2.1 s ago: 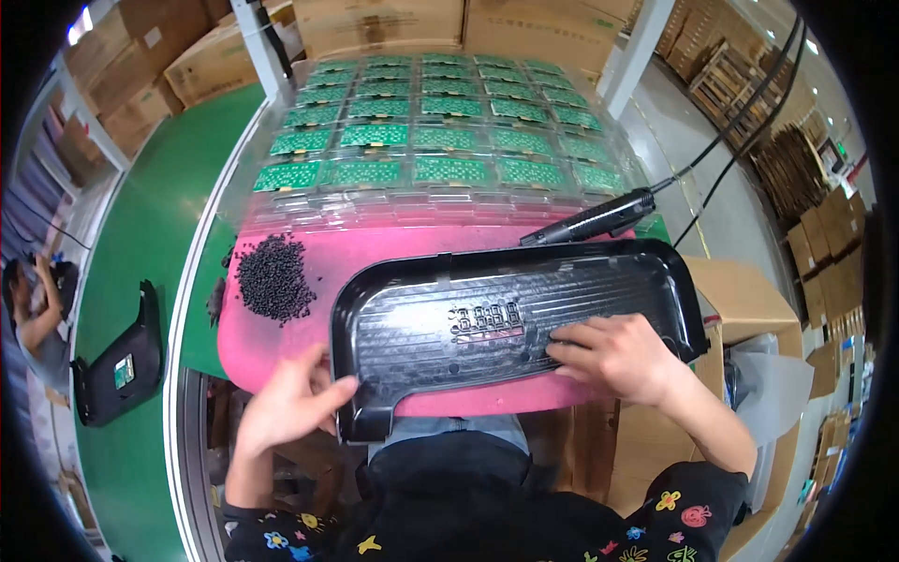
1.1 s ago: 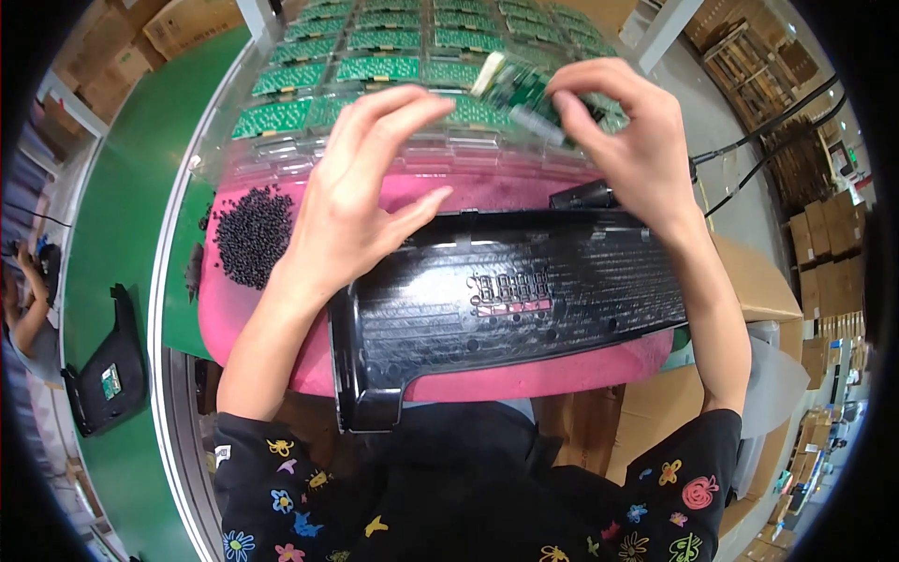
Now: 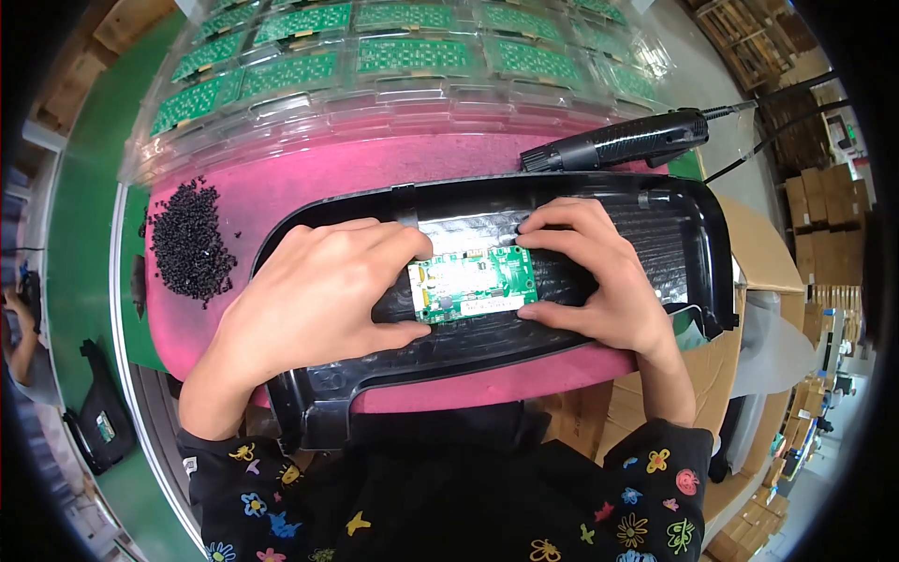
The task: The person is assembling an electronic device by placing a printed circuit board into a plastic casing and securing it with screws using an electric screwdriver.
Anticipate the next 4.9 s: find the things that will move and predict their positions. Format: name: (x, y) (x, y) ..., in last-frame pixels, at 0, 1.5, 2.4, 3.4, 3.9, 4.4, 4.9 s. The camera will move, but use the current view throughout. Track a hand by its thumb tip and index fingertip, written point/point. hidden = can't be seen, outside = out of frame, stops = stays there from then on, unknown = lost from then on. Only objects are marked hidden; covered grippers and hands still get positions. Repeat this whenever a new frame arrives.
green circuit board: (473, 284) (449, 260) stops
black electric screwdriver: (615, 143) (615, 111) (578, 174) (568, 218) (540, 203) (612, 161) (611, 146)
left hand: (408, 322)/(423, 253) (214, 181)/(221, 167) (383, 226)/(393, 200) (394, 243)/(390, 216) (399, 238)/(398, 215) (396, 239)/(390, 220) (395, 266)/(405, 245)
right hand: (534, 307)/(530, 243) (689, 75)/(714, 62) (703, 133)/(643, 48) (714, 308)/(716, 140) (707, 272)/(667, 95) (696, 112)/(628, 92) (628, 93)/(580, 85)

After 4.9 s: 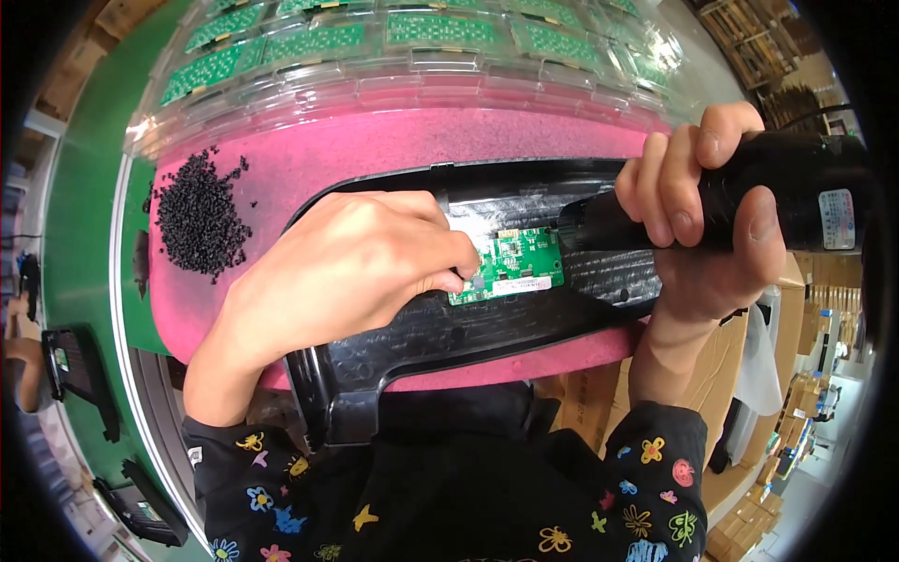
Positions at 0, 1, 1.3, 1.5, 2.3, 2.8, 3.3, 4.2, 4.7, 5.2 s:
black electric screwdriver: (709, 204) (657, 269) (631, 254) (593, 258) (441, 345) (613, 232) (590, 207) (522, 176) (637, 254) (726, 271)
left hand: (450, 287)/(463, 264) (449, 270)/(451, 249) (447, 246)/(448, 228) (436, 203)/(429, 196) (406, 262)/(410, 238) (428, 246)/(432, 223) (421, 207)/(434, 188) (426, 190)/(403, 187) (442, 257)/(429, 233) (407, 266)/(382, 122)
right hand: (770, 204)/(700, 142) (801, 371)/(788, 249) (777, 351)/(748, 222) (726, 365)/(665, 223) (445, 460)/(473, 255) unknown

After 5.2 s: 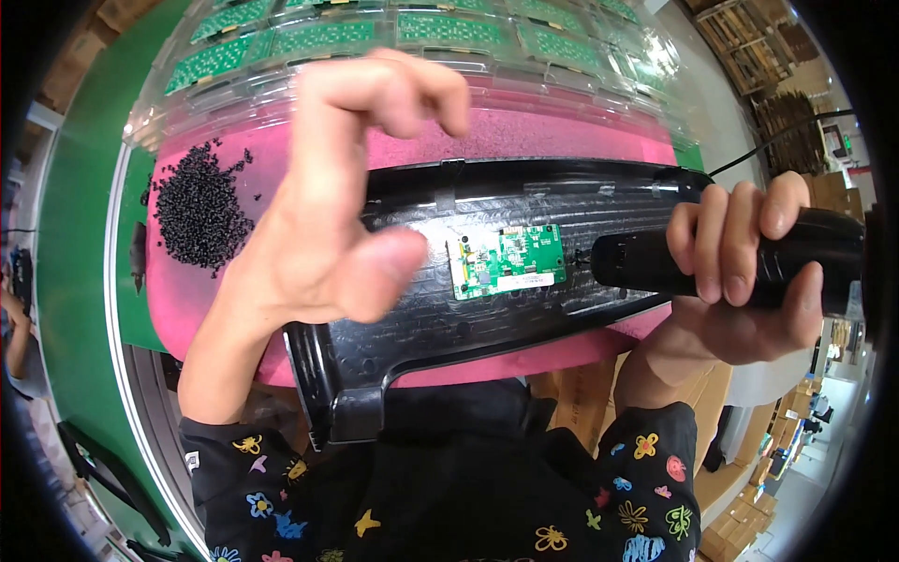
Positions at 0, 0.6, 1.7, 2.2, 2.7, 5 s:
black electric screwdriver: (723, 261) (687, 267) (670, 102) (649, 152) stops
white foam wrapping sheet: (763, 375) (763, 375) (763, 375) (763, 375) hidden (731, 413)
left hand: (425, 256)/(405, 115) (369, 257)/(251, 168) unknown
right hand: (814, 277)/(771, 209) (751, 300)/(693, 232) (722, 111)/(706, 96) unknown

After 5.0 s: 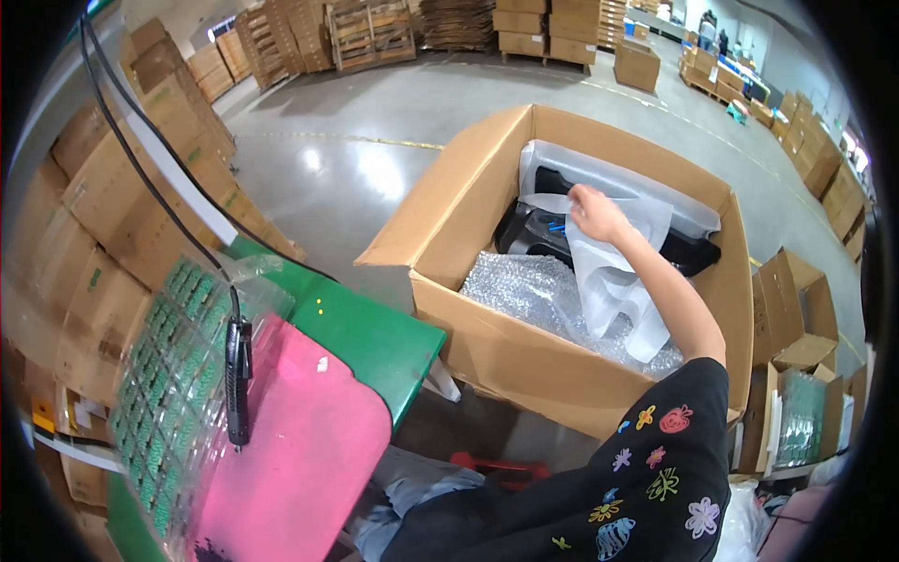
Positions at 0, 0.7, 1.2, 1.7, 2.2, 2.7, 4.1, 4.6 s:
black plastic casing: (618, 218) (626, 178) (551, 117) (296, 490) (285, 488) stops
green circuit board: hidden hidden hidden hidden (180, 360) (169, 465) (279, 499) (275, 498)
white foam wrapping sheet: (618, 274) (566, 244) stops
left hand: outside (254, 503)/(247, 494) (240, 495)/(235, 484) (246, 513)/(234, 502) (232, 507)/(225, 504) (189, 505)/(163, 490) (287, 532)/(255, 505) (280, 527)/(249, 505)
right hand: (575, 212)/(573, 197) (637, 165)/(641, 167) (658, 93)/(649, 93) (349, 444)/(352, 437) (182, 392)/(168, 374) (173, 451)/(158, 455) (307, 479)/(270, 463) (311, 476)/(264, 458)

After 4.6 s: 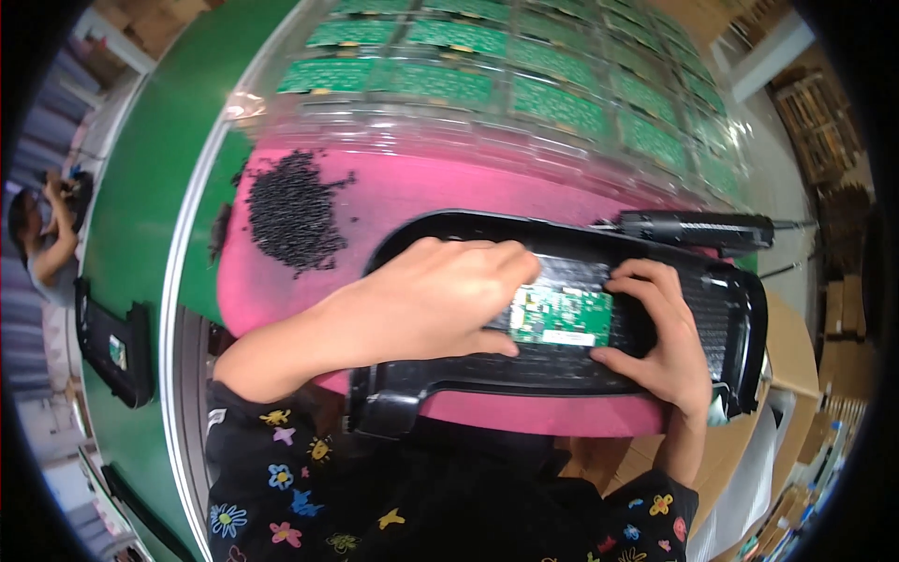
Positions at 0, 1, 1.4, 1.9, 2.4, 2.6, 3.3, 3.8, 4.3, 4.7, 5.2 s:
black electric screwdriver: (691, 230) (698, 156) (711, 248) (731, 303) (721, 323) (739, 303) (746, 247) (734, 224) (732, 231) (712, 278) (713, 286)
green circuit board: (560, 316) (553, 296) stops
left hand: (506, 330)/(526, 274) (358, 158)/(363, 153) (516, 248)/(535, 231) (523, 259)/(534, 246) (522, 272)/(540, 266) (511, 251)/(538, 243) (502, 275)/(520, 266) (472, 278)/(511, 272) (468, 278)/(508, 271) (522, 293)/(523, 280) (534, 288)/(546, 261)
right hand: (605, 354)/(619, 287) (689, 137)/(687, 108) (790, 228)/(765, 161) (815, 347)/(828, 268) (767, 410)/(825, 292) (816, 342)/(819, 249) (756, 207)/(731, 173) (717, 179)/(702, 165) (713, 195)/(704, 160) (821, 273)/(801, 216) (815, 286)/(795, 227)

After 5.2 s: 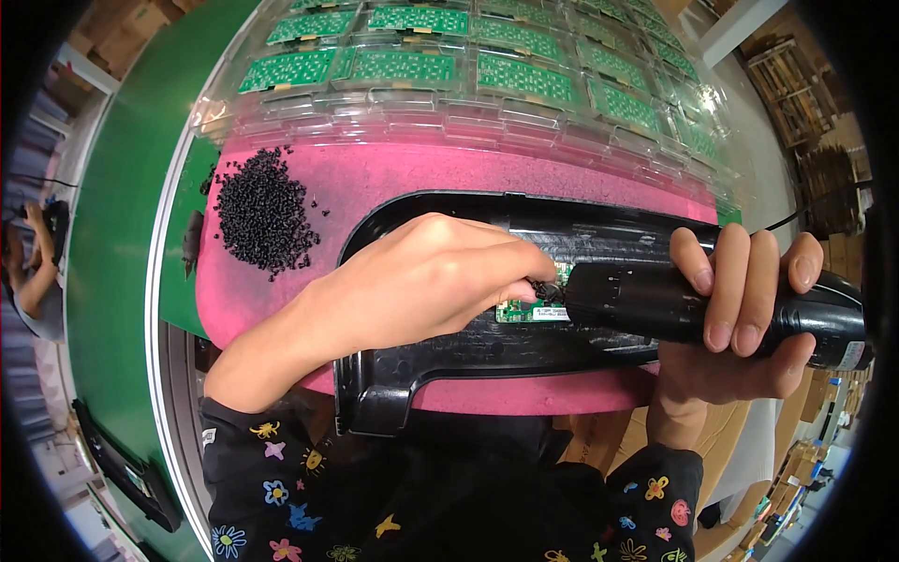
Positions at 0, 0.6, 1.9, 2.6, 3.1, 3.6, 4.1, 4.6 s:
black electric screwdriver: (714, 309) (708, 306) (644, 244) (677, 215) (680, 202) (693, 255) (703, 327) (673, 336)
left hand: (533, 302)/(543, 272) (525, 303)/(536, 271) (484, 248)/(480, 233) (484, 266)/(485, 247) (493, 270)/(488, 251) (495, 278)/(490, 256) (518, 300)/(512, 271) (500, 274)/(505, 257)
right hand: (808, 349)/(799, 272) (802, 350)/(795, 271) (636, 241)/(625, 167) (595, 235)/(590, 170) (589, 211)/(585, 171) (676, 249)/(656, 184) (807, 371)/(794, 281) (688, 373)/(671, 274)

